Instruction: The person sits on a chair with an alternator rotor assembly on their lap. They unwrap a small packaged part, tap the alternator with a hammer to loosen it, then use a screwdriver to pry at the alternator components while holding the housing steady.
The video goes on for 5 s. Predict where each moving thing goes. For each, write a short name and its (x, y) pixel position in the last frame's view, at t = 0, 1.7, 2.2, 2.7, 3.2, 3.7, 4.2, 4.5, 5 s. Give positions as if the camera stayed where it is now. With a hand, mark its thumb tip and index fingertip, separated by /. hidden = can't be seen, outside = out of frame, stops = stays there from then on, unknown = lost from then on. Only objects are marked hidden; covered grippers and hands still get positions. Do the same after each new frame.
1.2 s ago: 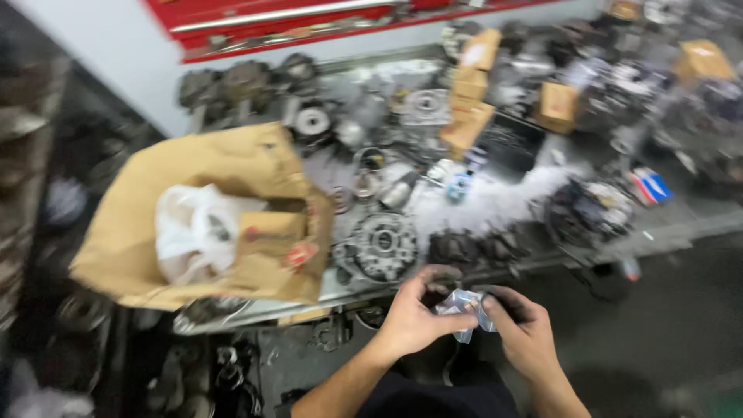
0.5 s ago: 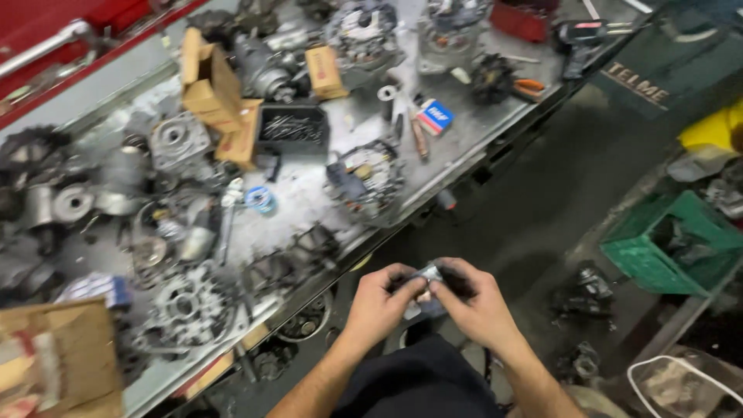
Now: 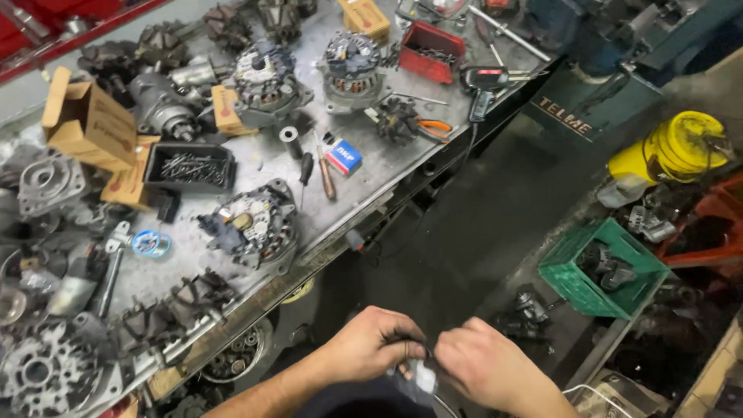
small clear plastic bag: (420, 376) (353, 251) (351, 178) (353, 193) (343, 189) (344, 183) (313, 169) (294, 160) (261, 145)
copper and black slip ring: hidden hidden (345, 170) (363, 182) (355, 176) (359, 167) (382, 137) (375, 147) (378, 151)
left hand: (420, 351)/(421, 350) (324, 242)/(320, 250) (346, 199)/(338, 176) (342, 204)/(343, 193) (339, 203)/(333, 190) (338, 196)/(337, 188) (283, 172)/(257, 151) (305, 177)/(296, 160) (310, 182)/(304, 171)
right hand: (436, 374)/(450, 366) (454, 242)/(455, 235) (381, 165)/(394, 132) (373, 186)/(368, 176) (365, 173)/(359, 168) (368, 157)/(362, 157) (398, 135)/(392, 127) (391, 143)/(385, 135) (392, 150)/(386, 139)

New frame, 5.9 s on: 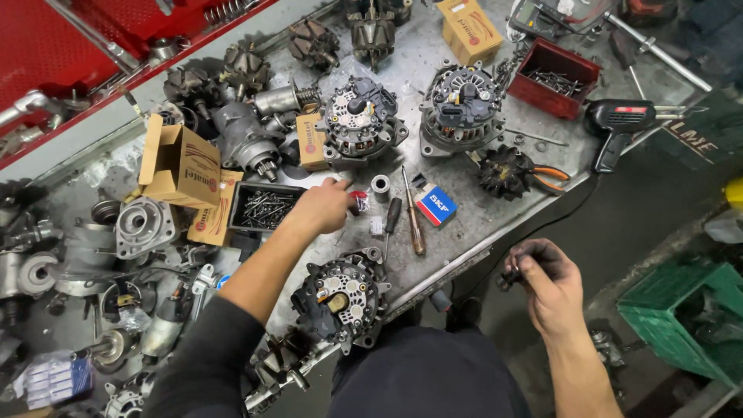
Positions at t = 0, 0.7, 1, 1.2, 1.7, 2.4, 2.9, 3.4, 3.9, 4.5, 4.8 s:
small clear plastic bag: (358, 202) (364, 216) (377, 231) (387, 245) (386, 243) (349, 221) (306, 218) stops
copper and black slip ring: (512, 272) (520, 282) (491, 279) (442, 290) (418, 260) (417, 261) (520, 242) (552, 199) (567, 188) (602, 206) (567, 248)
dark alternator rotor with fan: (505, 173) (505, 173) (505, 173) (505, 173) (505, 173) (505, 173) (505, 173) (505, 173) (487, 177) (497, 209) (547, 307)
left hand: (338, 213)/(355, 210) (351, 206)/(356, 199) (363, 222)/(367, 212) (372, 238)/(377, 225) (363, 249)/(360, 234) (324, 238)/(313, 216) (379, 288)/(375, 262) (490, 225)/(438, 207) (496, 187)/(432, 192) (497, 221)/(448, 211) (547, 336)/(489, 269)
right hand: (523, 259)/(520, 252) (534, 268)/(529, 263) (499, 262)/(489, 258) (441, 266)/(430, 265) (411, 250)/(407, 248) (420, 240)/(406, 245) (531, 226)/(518, 223) (574, 182)/(552, 185) (580, 182)/(564, 170) (616, 204)/(602, 185) (577, 250)/(572, 228)

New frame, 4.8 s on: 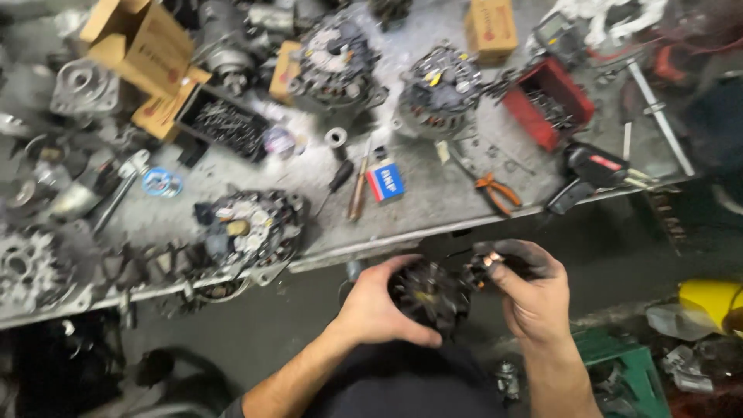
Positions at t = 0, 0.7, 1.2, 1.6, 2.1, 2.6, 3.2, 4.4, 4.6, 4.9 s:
copper and black slip ring: (488, 262) (384, 335) (375, 354) (379, 354) (395, 378) (411, 394) (399, 382) (323, 367) (326, 372) (358, 359)
dark alternator rotor with fan: (428, 296) (303, 397) (299, 409) (302, 412) (307, 415) (337, 410) (329, 400) outside stops
left hand: (430, 331)/(412, 255) outside/(348, 319) outside/(345, 331) outside/(347, 338) outside/(348, 332) outside/(357, 350) outside/(353, 337) (283, 407)/(355, 347) (284, 410)/(354, 347) (292, 408)/(361, 349)
right hand: (495, 267)/(500, 246) (385, 365)/(386, 325) (380, 375)/(376, 346) (383, 377)/(382, 347) (403, 385)/(393, 311) (416, 399)/(381, 336) (409, 382)/(381, 335) (331, 381)/(314, 338) (335, 382)/(319, 344) (360, 371)/(353, 347)

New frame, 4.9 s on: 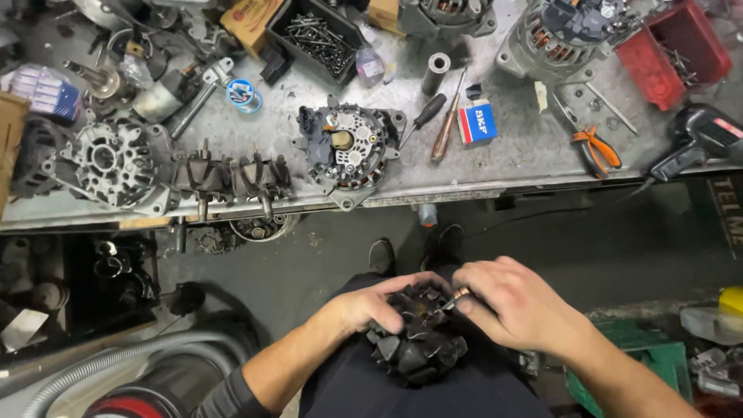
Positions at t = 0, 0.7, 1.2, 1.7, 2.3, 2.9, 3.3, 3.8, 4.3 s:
copper and black slip ring: (459, 295) hidden hidden (477, 323) (440, 263) (442, 264) (465, 275) (449, 240) (440, 236)
dark alternator rotor with fan: (418, 333) (416, 337) (419, 346) (428, 350) (415, 323) (414, 323) (428, 324) (420, 295) (425, 296)
left hand: (389, 329)/(448, 291) (393, 335)/(446, 285) (412, 356)/(458, 308) (414, 362)/(455, 304) (384, 303)/(430, 284) (388, 292)/(431, 279) (414, 322)/(438, 273) (419, 311)/(422, 249) (430, 303)/(417, 255)
right hand: (458, 307)/(455, 282) (449, 343)/(428, 311) (455, 352)/(444, 321) (479, 243)/(460, 205) (462, 272)/(435, 248) (438, 297)/(432, 267) (464, 302)/(451, 268) (465, 251)/(447, 221) (457, 281)/(425, 225)

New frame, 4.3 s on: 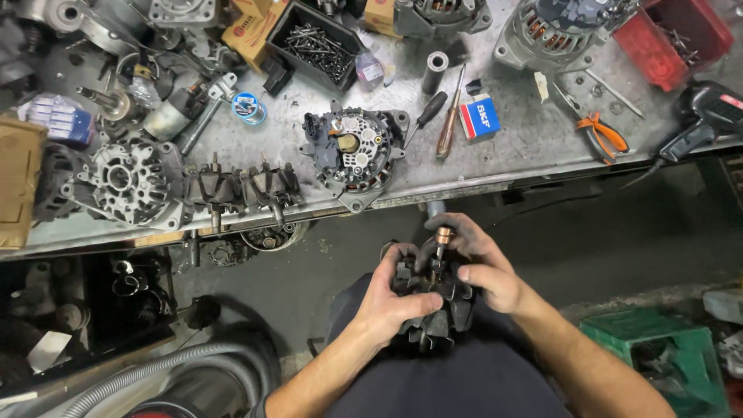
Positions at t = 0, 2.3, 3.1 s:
copper and black slip ring: (443, 237) (520, 200) (563, 228)
dark alternator rotor with fan: (433, 297) (519, 214) (559, 263)
screwdriver with red and black handle: hidden outside (595, 192)
left hand: (438, 303)/(423, 256) (528, 270)/(526, 219) (578, 296)/(531, 232)
right hand: (463, 280)/(428, 227) outside (703, 189)/(678, 191)

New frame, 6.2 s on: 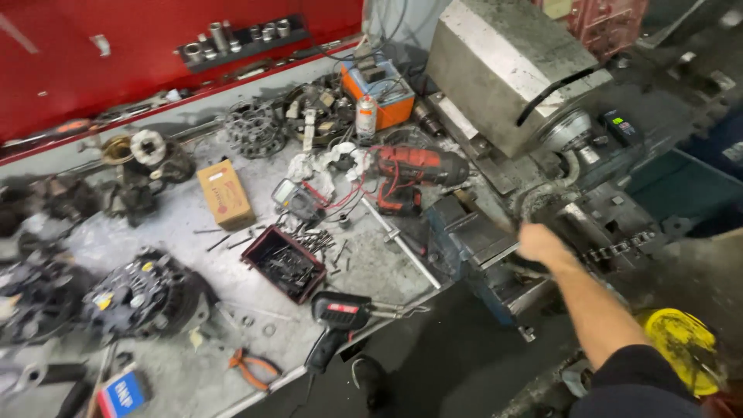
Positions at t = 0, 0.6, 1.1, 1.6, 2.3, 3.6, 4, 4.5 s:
wooden-handled hammer: (502, 218) (453, 259) outside outside outside outside outside outside
right hand: (522, 246)/(527, 238) (481, 321)/(478, 312) outside outside outside outside outside outside

